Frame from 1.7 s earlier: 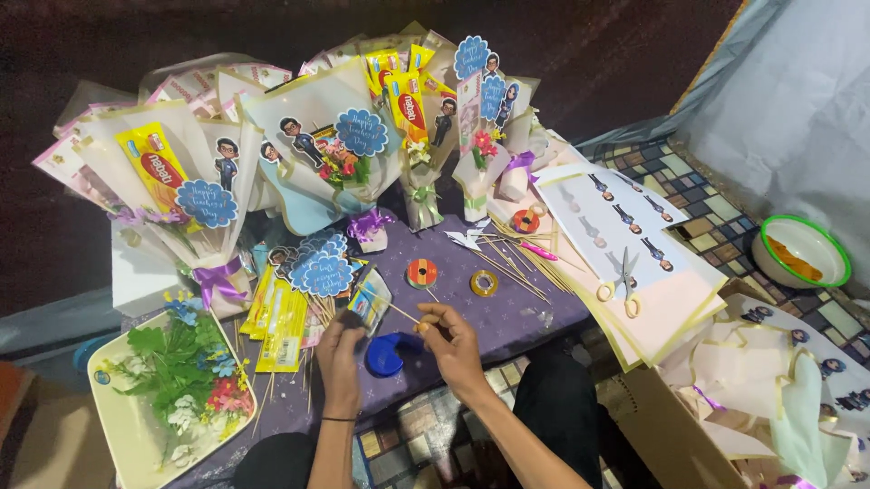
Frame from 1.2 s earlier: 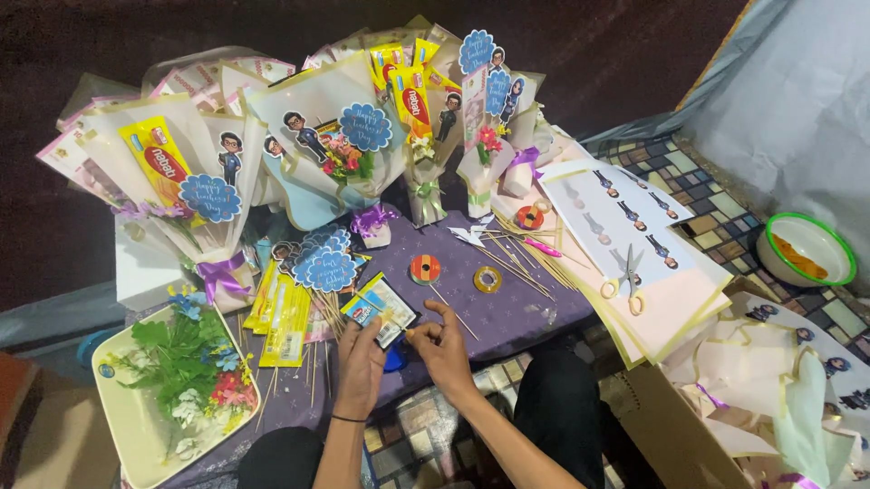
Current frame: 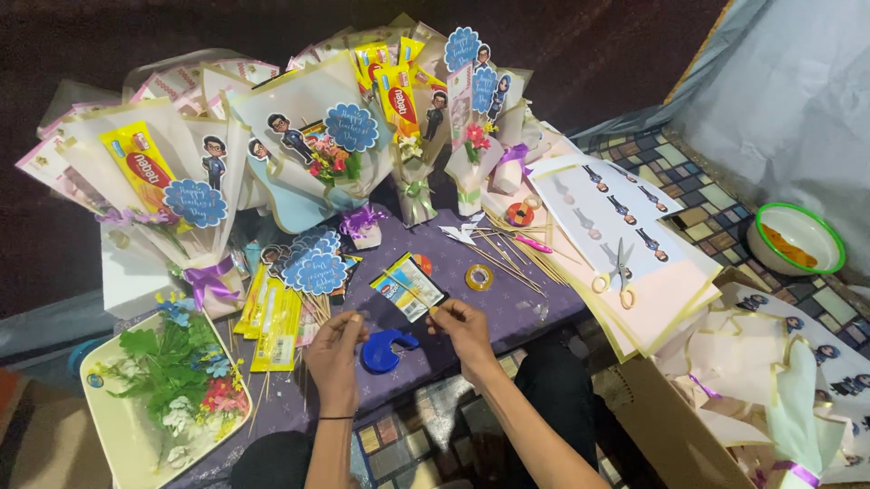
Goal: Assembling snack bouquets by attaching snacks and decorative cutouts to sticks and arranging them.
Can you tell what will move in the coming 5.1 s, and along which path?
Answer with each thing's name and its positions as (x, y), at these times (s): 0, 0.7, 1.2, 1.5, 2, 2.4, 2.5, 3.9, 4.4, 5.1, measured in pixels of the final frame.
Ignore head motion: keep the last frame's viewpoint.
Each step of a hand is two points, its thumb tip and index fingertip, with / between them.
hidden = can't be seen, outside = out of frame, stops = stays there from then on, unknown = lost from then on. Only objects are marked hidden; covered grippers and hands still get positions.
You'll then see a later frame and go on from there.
blue and yellow snack packet on a wooden skewer: (408, 288) (388, 287) (383, 294) (402, 366) (393, 352) (382, 349) (380, 346) (377, 336) (379, 335) (382, 342)
blue tape dispenser: (385, 350) (385, 350) (385, 350) (387, 339) (399, 340) (406, 340) (406, 340) (406, 340) hidden hidden
left hand: (356, 323)/(355, 314) (395, 335)/(395, 327) (393, 339)/(394, 329) (413, 352)/(400, 320) (395, 337)/(394, 334) (386, 328)/(382, 318) (382, 326)/(379, 317) (376, 323)/(368, 310) (366, 323)/(368, 318) (372, 324)/(372, 325)
right hand: (435, 313)/(431, 316) (402, 321)/(399, 323) (421, 310)/(422, 311) (429, 335)/(430, 335) (421, 303)/(424, 298) (430, 321)/(436, 313) (427, 327)/(436, 321) (435, 340)/(432, 329) (395, 363)/(397, 367) (395, 358)/(391, 351)

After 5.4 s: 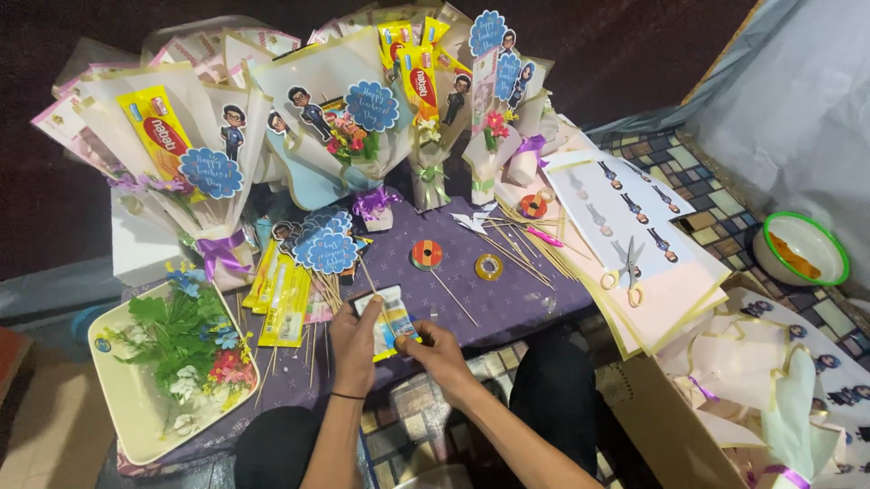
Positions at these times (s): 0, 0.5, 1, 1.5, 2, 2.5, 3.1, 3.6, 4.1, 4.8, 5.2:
blue and yellow snack packet on a wooden skewer: (385, 322) (388, 321) (389, 322) (387, 324) (388, 329) (384, 331) (386, 333) (389, 335) (388, 335) (404, 343) (405, 348)
left hand: (376, 305)/(378, 303) (375, 302)/(372, 301) (384, 302)/(378, 299) (385, 302)/(380, 300) (392, 305)/(388, 303) (388, 308)/(386, 305) (388, 311)/(388, 310) (395, 311)/(393, 311) (395, 313)/(393, 312) (408, 325)/(409, 316) (410, 326)/(411, 318)
right hand: (403, 343)/(401, 335) (429, 349)/(422, 339) (422, 350)/(422, 339) (422, 348)/(427, 345) (430, 354)/(427, 348) (422, 352)/(416, 344) (424, 346)/(418, 339) (422, 341)/(414, 331) (428, 336)/(415, 325) (422, 316)/(415, 271) (422, 319)/(421, 259)

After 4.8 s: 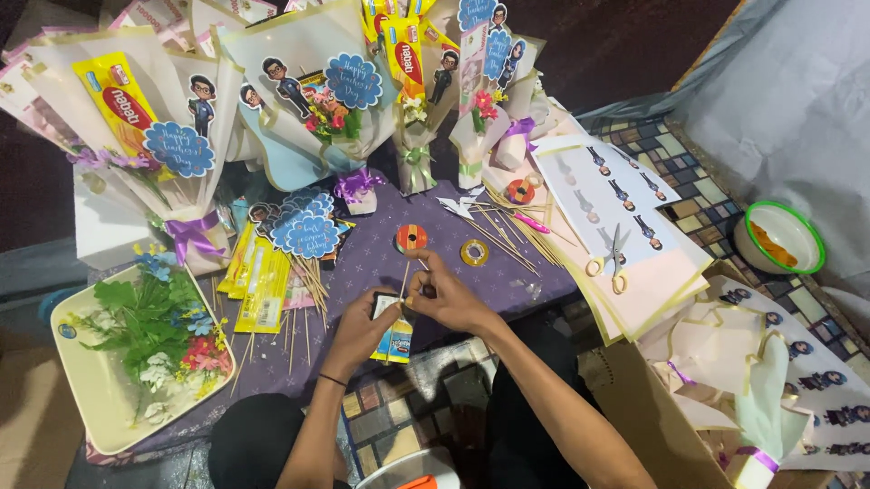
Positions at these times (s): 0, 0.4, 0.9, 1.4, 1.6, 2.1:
right hand: (412, 303)/(405, 256) (412, 306)/(411, 244) (409, 310)/(415, 242) (410, 310)/(416, 242) (410, 313)/(418, 243) (417, 309)/(413, 249)

